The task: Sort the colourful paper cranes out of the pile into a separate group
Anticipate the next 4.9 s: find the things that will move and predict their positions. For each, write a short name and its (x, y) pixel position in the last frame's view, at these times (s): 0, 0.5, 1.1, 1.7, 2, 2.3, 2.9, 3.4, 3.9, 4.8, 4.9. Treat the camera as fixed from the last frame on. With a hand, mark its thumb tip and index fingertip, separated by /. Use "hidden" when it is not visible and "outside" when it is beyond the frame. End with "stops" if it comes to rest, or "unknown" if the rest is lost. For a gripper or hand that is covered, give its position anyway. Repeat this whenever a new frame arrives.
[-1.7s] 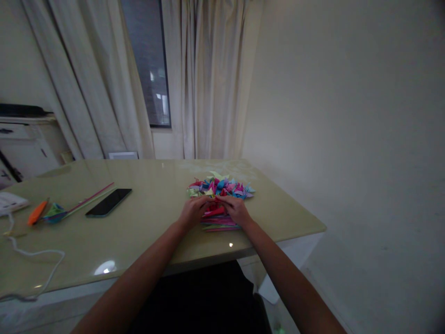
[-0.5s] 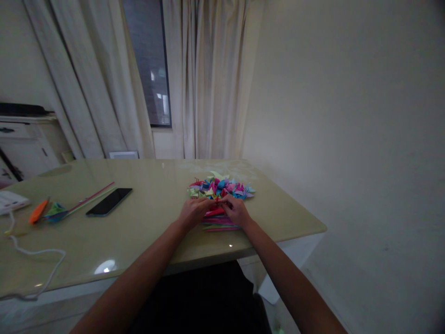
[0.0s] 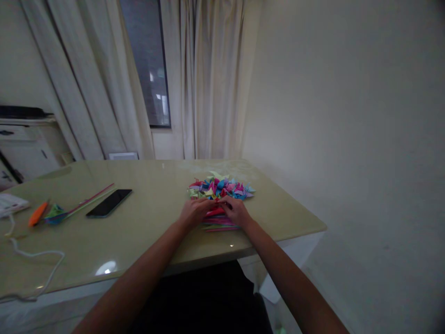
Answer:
left hand: (211, 204)/(216, 204) (214, 205)/(218, 203) (217, 198)/(217, 201) (217, 197)/(216, 201) (214, 197)/(213, 203) (215, 197)/(214, 204) (212, 195)/(213, 194) (216, 204)/(216, 195) stops

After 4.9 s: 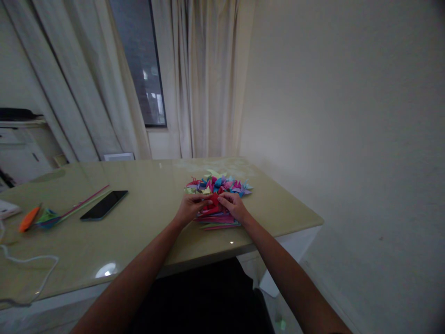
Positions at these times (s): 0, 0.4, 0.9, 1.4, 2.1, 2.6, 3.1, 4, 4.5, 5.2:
right hand: (217, 197)/(218, 205) (217, 197)/(218, 204) (220, 193)/(216, 199) (217, 199)/(216, 199) (216, 197)/(216, 198) (219, 196)/(219, 197) (221, 195)/(220, 196) (219, 197)/(220, 198) (219, 198)/(218, 199) (217, 199)/(217, 201)

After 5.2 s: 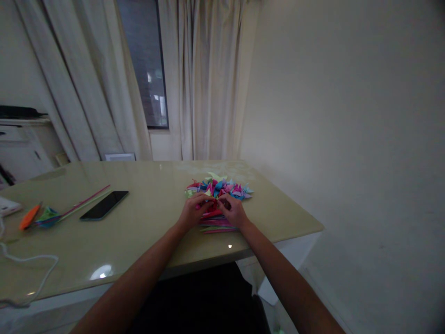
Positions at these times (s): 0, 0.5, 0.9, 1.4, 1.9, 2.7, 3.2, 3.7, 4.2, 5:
red paper crane: (216, 202) (216, 203) (218, 202) (219, 200) (218, 199) (216, 198) (214, 200) (234, 172) (217, 173) hidden
left hand: (212, 202)/(215, 201) (212, 204)/(215, 203) (211, 204)/(218, 203) (214, 206)/(219, 206) (212, 201)/(216, 201) (211, 199)/(213, 199) (212, 200)/(213, 199) (190, 185)/(192, 186) (183, 184)/(187, 186) (195, 187)/(189, 184)
right hand: (217, 202)/(217, 204) (219, 201)/(219, 203) (220, 199)/(220, 202) (221, 199)/(221, 201) (222, 199)/(219, 195) (216, 206)/(216, 192) (213, 208)/(217, 193) (228, 176)/(236, 169) (213, 179)/(218, 170) (242, 182)/(247, 179)

